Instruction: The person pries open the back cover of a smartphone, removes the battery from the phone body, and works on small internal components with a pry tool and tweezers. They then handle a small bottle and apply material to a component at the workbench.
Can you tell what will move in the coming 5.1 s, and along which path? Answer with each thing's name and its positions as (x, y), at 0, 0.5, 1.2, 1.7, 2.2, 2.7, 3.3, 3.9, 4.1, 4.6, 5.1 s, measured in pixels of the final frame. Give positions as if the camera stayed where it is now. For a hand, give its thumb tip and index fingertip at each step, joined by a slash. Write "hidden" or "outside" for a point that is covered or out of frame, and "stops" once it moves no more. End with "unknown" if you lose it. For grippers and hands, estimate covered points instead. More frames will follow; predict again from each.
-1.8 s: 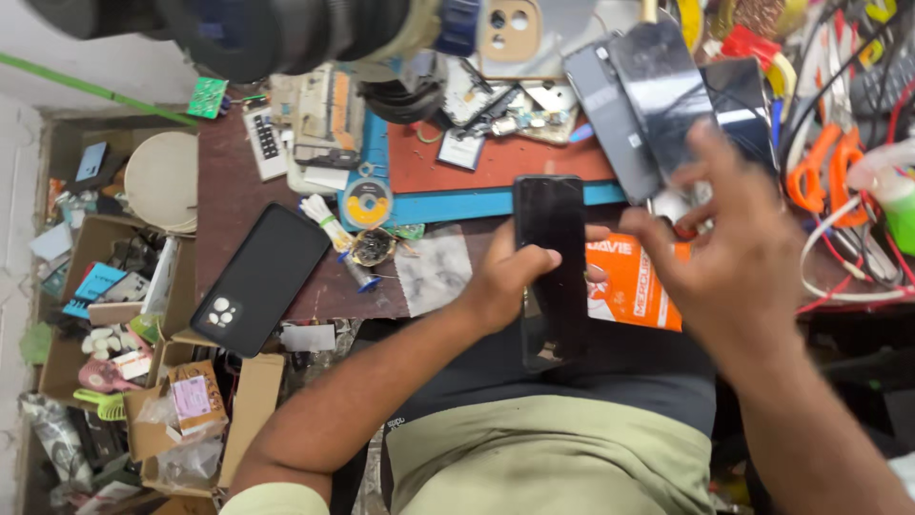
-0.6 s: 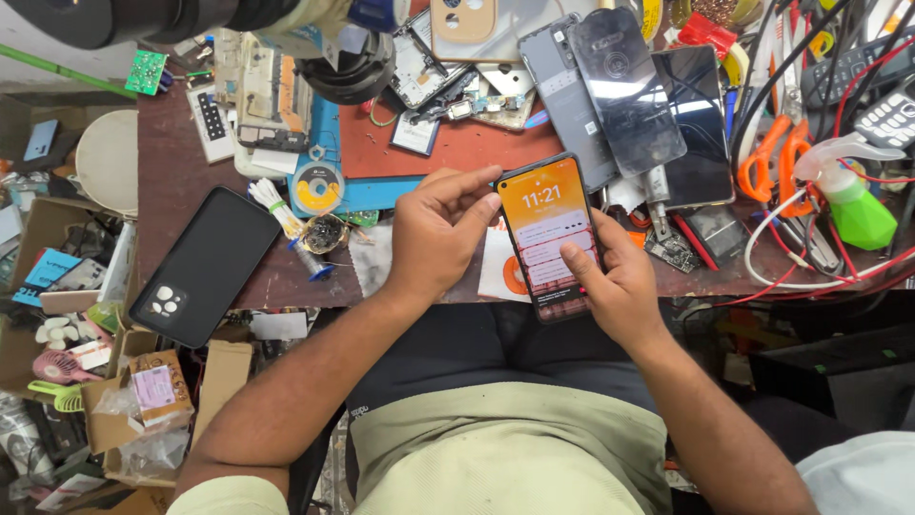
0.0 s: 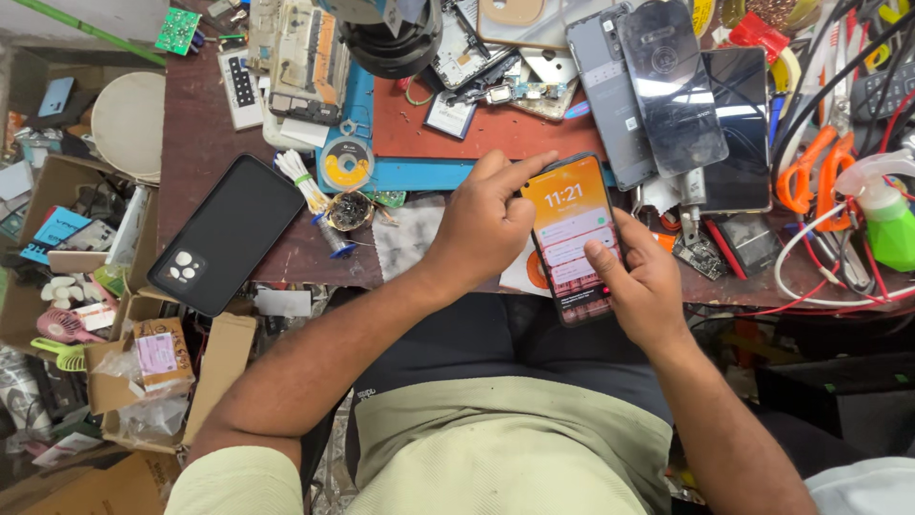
black smartphone: (578, 239) (579, 234) (583, 229) (583, 224) (582, 219) (574, 218) (554, 241) (547, 266) (536, 257) (544, 255) (545, 257)
black glass screen protector sheet: (672, 87) (672, 87) (672, 87) (672, 87) (672, 87) (672, 87) (676, 80) (681, 72) (701, 51) (727, 137) (634, 111)
small SIM card tray: hidden hidden (496, 190) (477, 173) (480, 158) (478, 162) hidden hidden hidden hidden hidden
left hand: (516, 199)/(549, 156) (524, 186)/(526, 176) (488, 182)/(490, 170) (466, 167)/(463, 159) (470, 159)/(461, 155) (477, 166)/(455, 151) (544, 209)/(512, 145) (561, 211)/(531, 180) (503, 183)/(519, 170) (502, 174)/(520, 179) (506, 178)/(522, 183)
right hand: (589, 246)/(587, 209) (593, 239)/(594, 202) (595, 234)/(594, 201) (593, 230)/(594, 197) (591, 225)/(590, 194) (584, 225)/(587, 190) (576, 239)/(562, 207) (660, 144)/(750, 56) (679, 117)/(765, 34) (636, 202)/(646, 193) (562, 198)/(599, 157)

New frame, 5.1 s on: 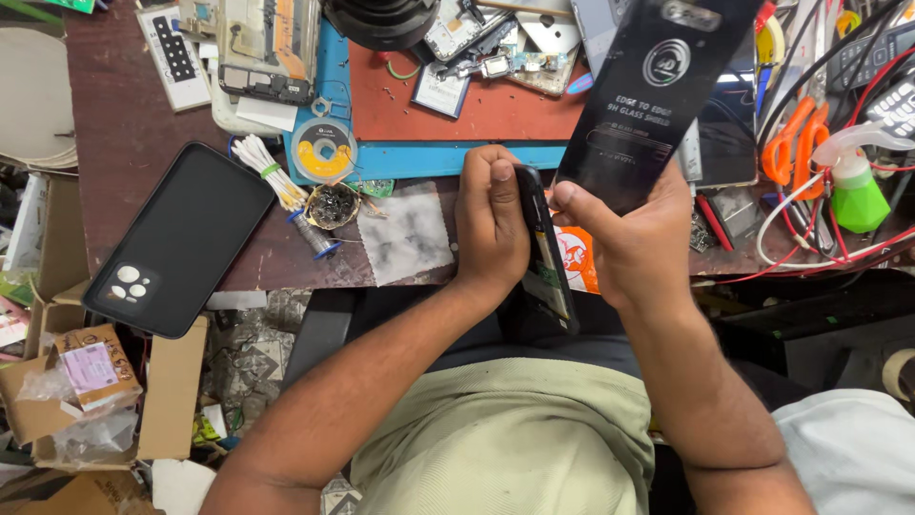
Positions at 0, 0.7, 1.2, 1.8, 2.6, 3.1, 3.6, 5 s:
black glass screen protector sheet: (650, 97) (644, 104) (623, 101) (632, 112) (651, 153) (641, 158) (646, 180) (650, 249)
left hand: (504, 167)/(515, 171) (510, 160)/(515, 166) (519, 157)/(523, 163) (520, 156)/(523, 163) (524, 157)/(525, 166) (534, 162)/(533, 171) (537, 159)/(534, 173) (532, 161)/(529, 161)
right hand: (564, 188)/(600, 143) (565, 196)/(600, 162) (562, 176)/(588, 145) (569, 180)/(576, 167) (573, 217)/(589, 191) (575, 224)/(588, 209) (573, 241)/(592, 224) (581, 329)/(591, 308)

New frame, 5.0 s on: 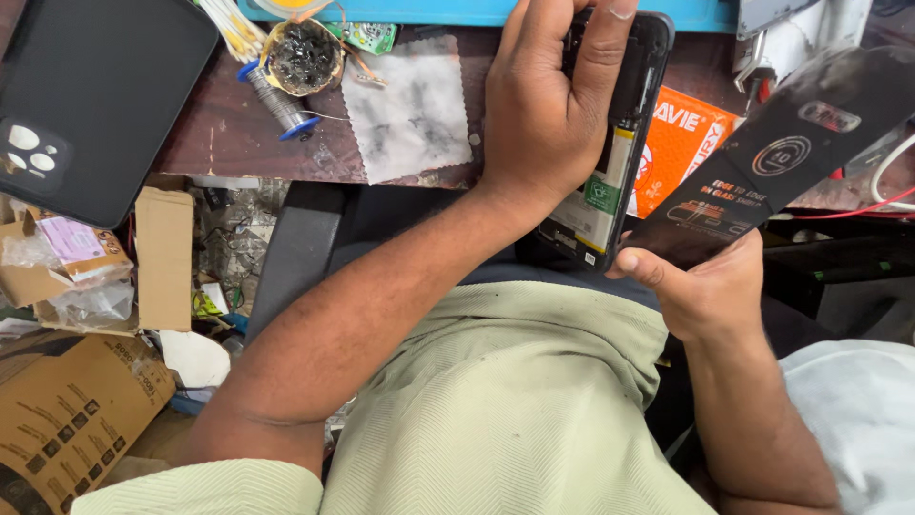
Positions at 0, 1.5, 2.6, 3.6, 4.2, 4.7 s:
black smartphone: (612, 146) (621, 144) (624, 142) (630, 142) (637, 155) (634, 161)
black glass screen protector sheet: (761, 169) (792, 85) (797, 81) (809, 79) (844, 50) (871, 20)
left hand: (615, 9)/(603, 15) (641, 8)/(616, 26) (647, 9)/(622, 18) (654, 8)/(625, 19) (670, 25)/(637, 35) (681, 29)/(660, 30)
right hand: (621, 260)/(638, 235) (644, 193)/(663, 154) (647, 185)/(663, 152) (656, 177)/(678, 158) (696, 144)/(716, 116) (698, 124)/(718, 111)

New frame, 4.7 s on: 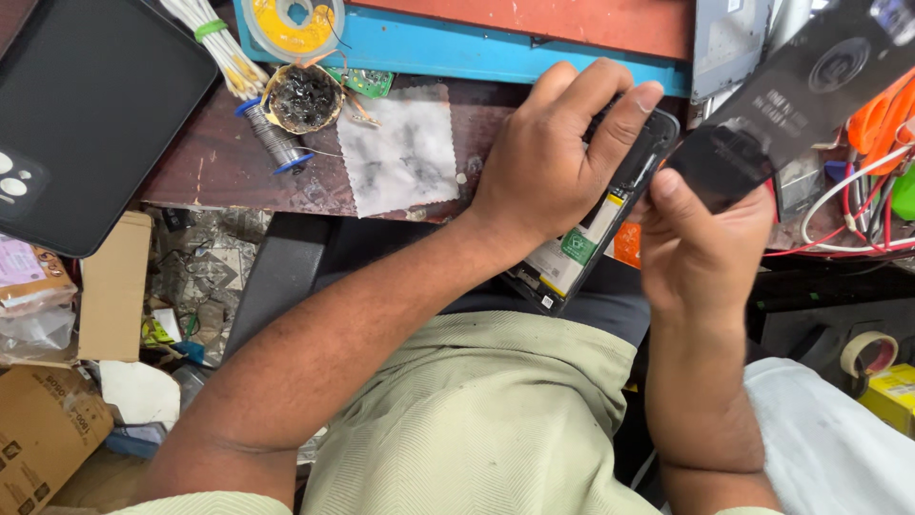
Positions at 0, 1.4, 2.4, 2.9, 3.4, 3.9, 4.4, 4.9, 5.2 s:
black smartphone: (603, 207) (723, 190) (749, 210) (732, 247) (589, 203) (602, 201) stops
black glass screen protector sheet: (793, 103) outside outside outside (816, 248) (804, 301) (838, 196) (860, 283) (699, 275)
left hand: (645, 99)/(625, 97) (765, 95)/(740, 115) (811, 233)/(751, 161) (781, 309)/(730, 223) (694, 278)/(630, 229) (697, 241)/(646, 213) (688, 240)/(643, 214) (669, 202)/(641, 210) (682, 222)/(640, 215)
right hand: (658, 178)/(674, 167) (728, 207)/(784, 197) (798, 234)/(839, 215) (780, 277)/(834, 263) (664, 259)/(688, 244) (684, 244)/(700, 237) (687, 233)/(716, 223) (691, 266)/(715, 251) (694, 265)/(715, 240)

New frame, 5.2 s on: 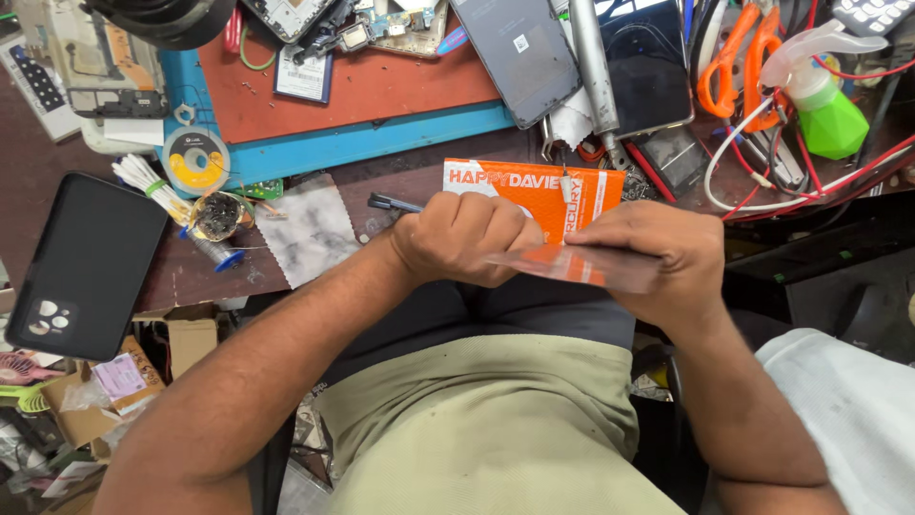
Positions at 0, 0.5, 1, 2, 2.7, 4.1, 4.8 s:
black smartphone: (469, 225) (488, 232) (489, 224) (494, 225) (485, 213) stops
black glass screen protector sheet: (579, 266) (558, 179) (549, 170) (496, 114) (482, 86) (447, 52) (522, 50)
left hand: (540, 224)/(503, 227) (504, 245)/(451, 179) (495, 240)/(422, 185) (504, 247)/(429, 178) (483, 221)/(408, 151) (480, 213)/(408, 136) (475, 211)/(422, 156)
right hand: (578, 258)/(577, 232) (558, 242)/(564, 210) (558, 247)/(561, 215) (506, 221)/(506, 192) (487, 195)/(495, 174) (446, 163)/(455, 136) (519, 153)/(525, 140)

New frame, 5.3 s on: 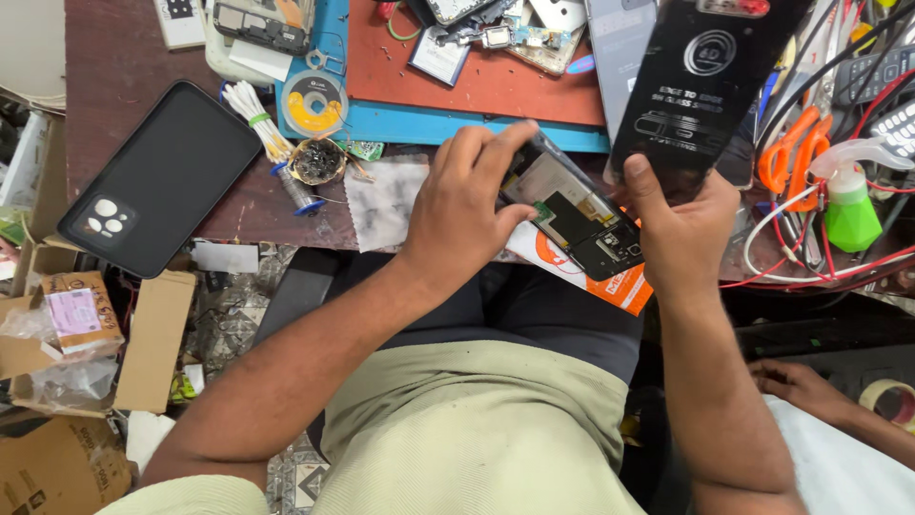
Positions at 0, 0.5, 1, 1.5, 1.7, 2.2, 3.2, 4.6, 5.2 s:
black smartphone: (572, 207) (563, 206) (591, 195) (578, 201) (577, 208) (611, 210) (587, 203) (567, 203) (570, 202)
black glass screen protector sheet: (696, 89) (673, 106) (759, 111) (743, 101) (721, 40) (699, 42) stops
left hand: (534, 215)/(525, 128) (529, 204)/(525, 120) (570, 209)/(555, 161) (551, 207)/(599, 165) (561, 214)/(603, 185) (585, 206)/(591, 205) (578, 198)/(587, 192) (564, 210)/(548, 186) (556, 207)/(543, 195)
right hand: (633, 157)/(634, 162) (627, 161)/(634, 165) (666, 155)/(666, 157) (696, 158)/(694, 159) (697, 113)/(739, 97) (640, 219)/(639, 201) (641, 220)/(646, 214) (583, 207)/(600, 201) (583, 212)/(598, 203)

